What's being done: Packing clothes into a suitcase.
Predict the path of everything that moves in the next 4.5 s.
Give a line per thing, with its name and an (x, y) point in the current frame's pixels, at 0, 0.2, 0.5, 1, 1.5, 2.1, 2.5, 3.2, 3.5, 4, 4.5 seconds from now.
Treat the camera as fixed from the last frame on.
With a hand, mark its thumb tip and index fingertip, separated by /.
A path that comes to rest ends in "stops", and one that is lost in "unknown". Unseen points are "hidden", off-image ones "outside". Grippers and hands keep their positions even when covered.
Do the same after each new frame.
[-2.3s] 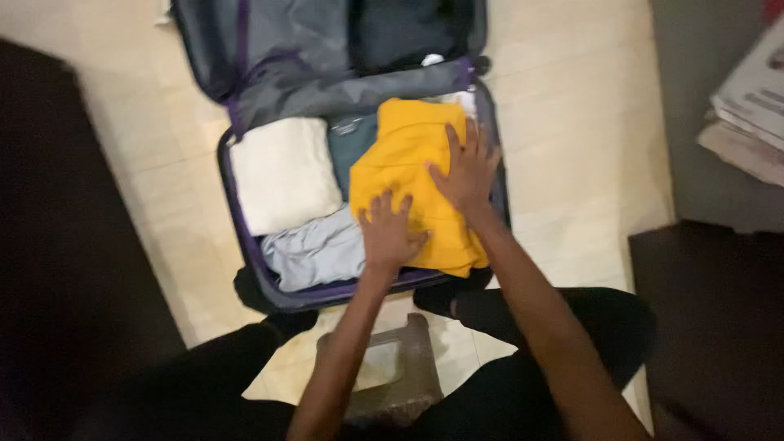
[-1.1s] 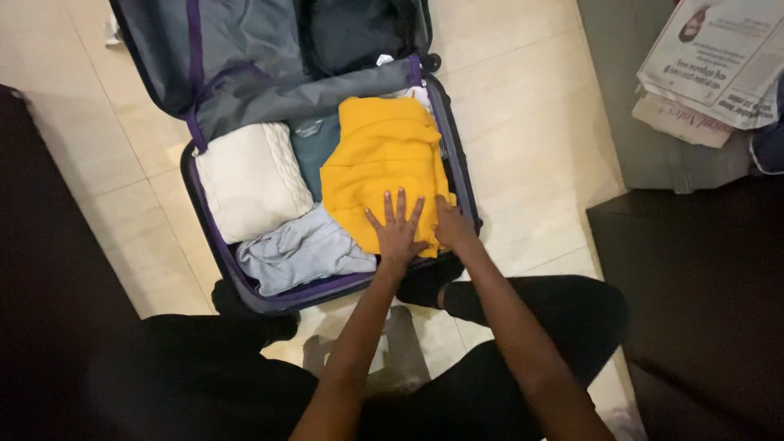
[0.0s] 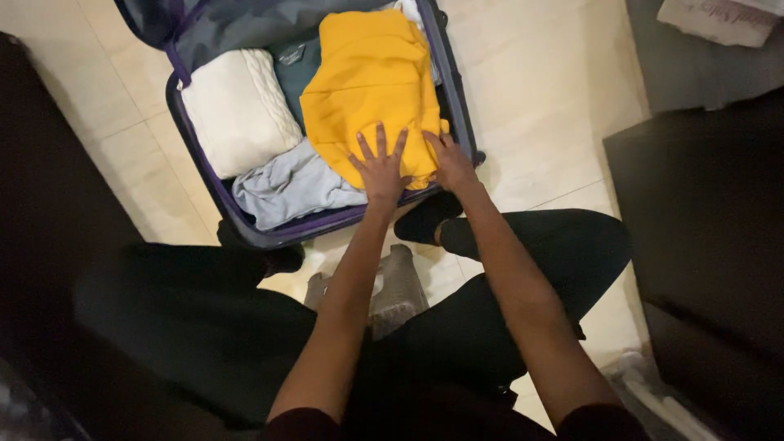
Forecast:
yellow sweater: (371, 98) (367, 100) (366, 101) (365, 103) (366, 97) (372, 102) (371, 106) (368, 103) (370, 99) (387, 85) (401, 174)
purple and grey mesh divider flap: (263, 22) (263, 22) (263, 22) (263, 22) (263, 22) outside outside outside (248, 4) (255, 53) (258, 89)
left hand: (411, 184)/(404, 129) (410, 183)/(403, 132) (409, 179)/(401, 128) (401, 155)/(399, 132) (405, 151)/(399, 121) (188, 68)/(168, 53) (201, 60)/(161, 54) (282, 64)/(240, 28) (251, 73)/(242, 46) (266, 158)/(242, 132) (276, 149)/(273, 144)
right hand: (432, 172)/(424, 129) (434, 168)/(423, 132) (431, 151)/(422, 127) (422, 178)/(416, 127) (424, 168)/(417, 118) (424, 177)/(420, 116) (426, 172)/(417, 117) (417, 171)/(413, 118) (420, 167)/(414, 112) (426, 109)/(434, 87) (321, 128)/(334, 88)

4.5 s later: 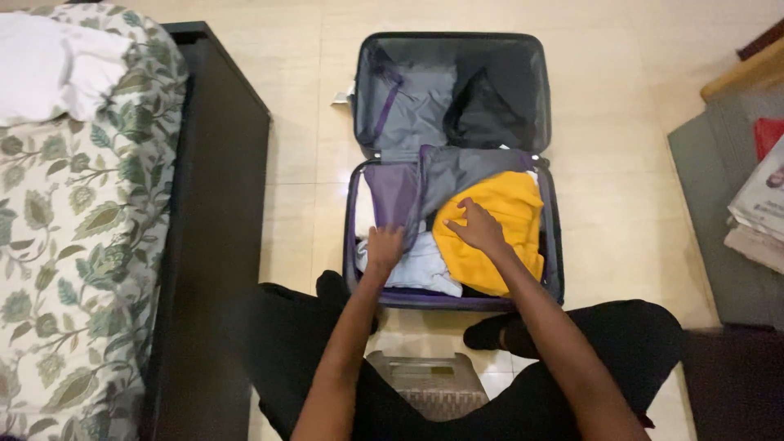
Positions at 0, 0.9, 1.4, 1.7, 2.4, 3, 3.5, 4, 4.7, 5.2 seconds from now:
purple and grey mesh divider flap: (429, 181) (444, 182) (464, 211) (466, 207) (459, 202) (463, 202) (459, 202) (462, 208) (453, 210) (452, 207)
left hand: (397, 236)/(396, 233) (401, 228)/(391, 232) (467, 290)/(473, 271) (459, 277)/(476, 270) (427, 256)/(423, 241) (419, 241)/(413, 246) (412, 229)/(411, 237) (377, 242)/(364, 239) (372, 255)/(364, 250) (378, 265)/(364, 261)
right hand: (444, 224)/(461, 206) (404, 218)/(412, 226) (465, 291)/(464, 284) (494, 239)/(527, 236) (540, 239)/(528, 246) (540, 241)/(538, 252) (528, 262)/(524, 268) (528, 260)/(530, 266) (534, 277)/(536, 284) (524, 275)/(527, 286)

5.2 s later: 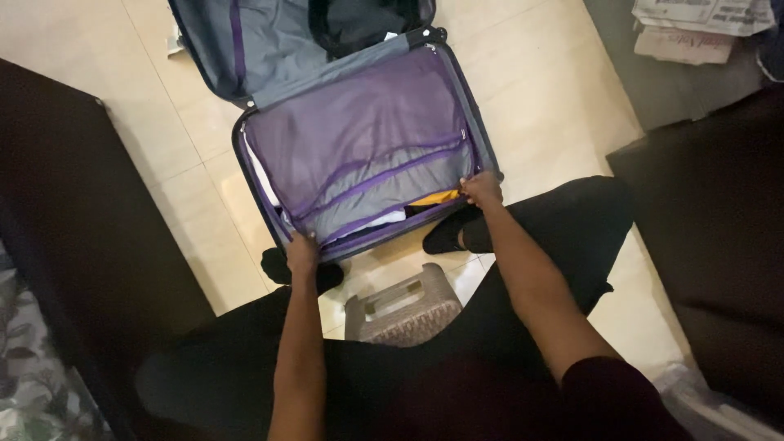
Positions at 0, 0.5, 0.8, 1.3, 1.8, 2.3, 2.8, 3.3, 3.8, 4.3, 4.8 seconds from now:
purple and grey mesh divider flap: (361, 141) (366, 142) (367, 144) (372, 144) (380, 157) (372, 155) (355, 155) (370, 155) (365, 156) (369, 174) (357, 182)
left hand: (313, 232)/(298, 234) (315, 235)/(297, 238) (311, 240)/(298, 243) (325, 241)/(315, 243) (352, 245)/(341, 240) (368, 247)/(360, 241) (346, 210)/(332, 196) (367, 231)/(357, 200) (396, 229)/(406, 217) (407, 241)/(405, 244) (402, 242)/(403, 242)
right hand: (460, 179)/(466, 189) (461, 182)/(483, 166) (480, 143)/(489, 132) (537, 160)/(545, 145) (516, 205)/(517, 177) (447, 192)/(448, 181) (457, 186)/(462, 174) (463, 201)/(448, 183) (463, 206)/(459, 196) (459, 223)/(457, 221) (454, 230)/(445, 226)

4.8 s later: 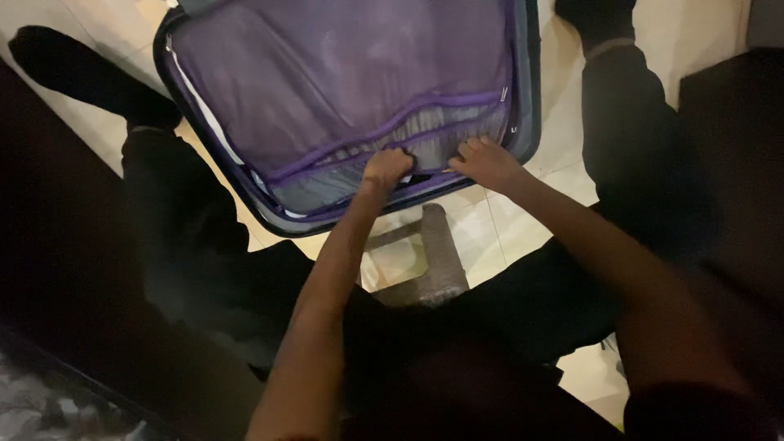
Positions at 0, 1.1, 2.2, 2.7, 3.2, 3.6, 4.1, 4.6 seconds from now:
purple and grey mesh divider flap: (343, 80) (342, 82) (343, 75) (348, 65) (342, 56) (345, 56) (348, 55) (345, 49)
left hand: (400, 168)/(400, 167) (409, 178)/(413, 164) (409, 179)/(425, 161) (406, 171)/(423, 156) (407, 173)/(422, 155) (406, 171)/(423, 154) (407, 170)/(424, 151) (400, 165)/(412, 151)
right hand: (469, 170)/(458, 162) (453, 159)/(448, 156) (447, 164)/(448, 157) outside outside outside outside (510, 96)/(502, 87)

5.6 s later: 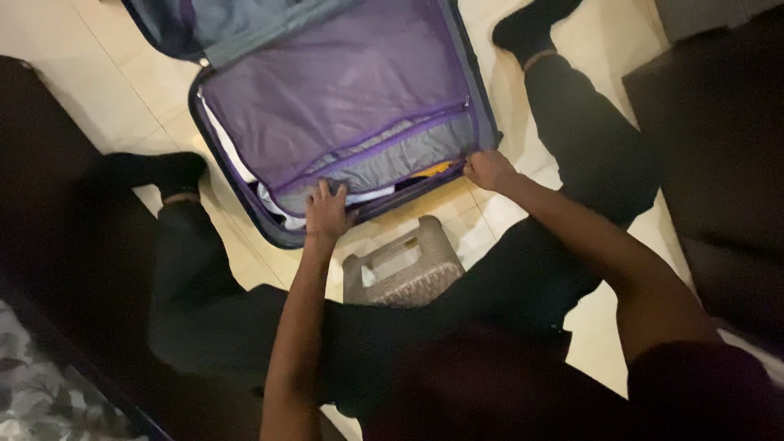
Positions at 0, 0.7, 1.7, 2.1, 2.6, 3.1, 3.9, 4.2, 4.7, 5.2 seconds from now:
purple and grey mesh divider flap: (343, 104) (340, 105) (339, 80) (336, 84) (338, 64) (333, 55) (319, 80) (324, 77) (322, 78) (319, 69)
dark hard-shell suitcase: (333, 86) (333, 86) (328, 44) (317, 13) (343, 21) (343, 16) (347, 18) (356, 14) stops
left hand: (355, 211)/(342, 183) (361, 215)/(352, 181) (254, 222)/(234, 221) (264, 216)/(243, 221) (303, 209)/(280, 202) (300, 195)/(266, 200) (311, 193)/(310, 199) stops
right hand: (466, 170)/(475, 171) (439, 183)/(442, 179) (327, 200)/(340, 200) (322, 191)/(333, 198) (321, 183)/(332, 183) (294, 180)/(300, 183) (299, 196)/(293, 192) (298, 199)/(292, 194) (288, 194)/(283, 191) (280, 180)/(279, 178)

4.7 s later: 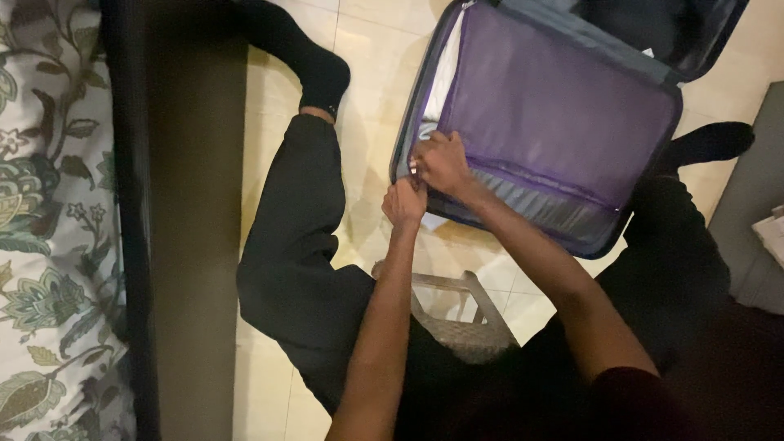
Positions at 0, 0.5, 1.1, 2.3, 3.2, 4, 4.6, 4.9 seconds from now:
purple and grey mesh divider flap: (551, 123) (552, 114) (534, 131) (533, 105) (535, 103) (534, 101) (550, 119) (550, 119)
dark hard-shell suitcase: (557, 98) (558, 95) (554, 83) (556, 56) (561, 47) (558, 49) (579, 60) (570, 77)
left hand: (421, 180)/(414, 187) (422, 183)/(414, 187) (421, 187)/(411, 192) (424, 178)/(416, 185) (422, 173)/(415, 181) (416, 178)/(413, 175) (416, 156)/(410, 154) (415, 160)/(406, 156)
right hand: (417, 167)/(416, 162) (418, 150)/(419, 148) (479, 8)/(489, 6) outside (461, 15)/(467, 9) (428, 131)/(434, 126) (450, 164)/(457, 164) (462, 197)/(466, 198)

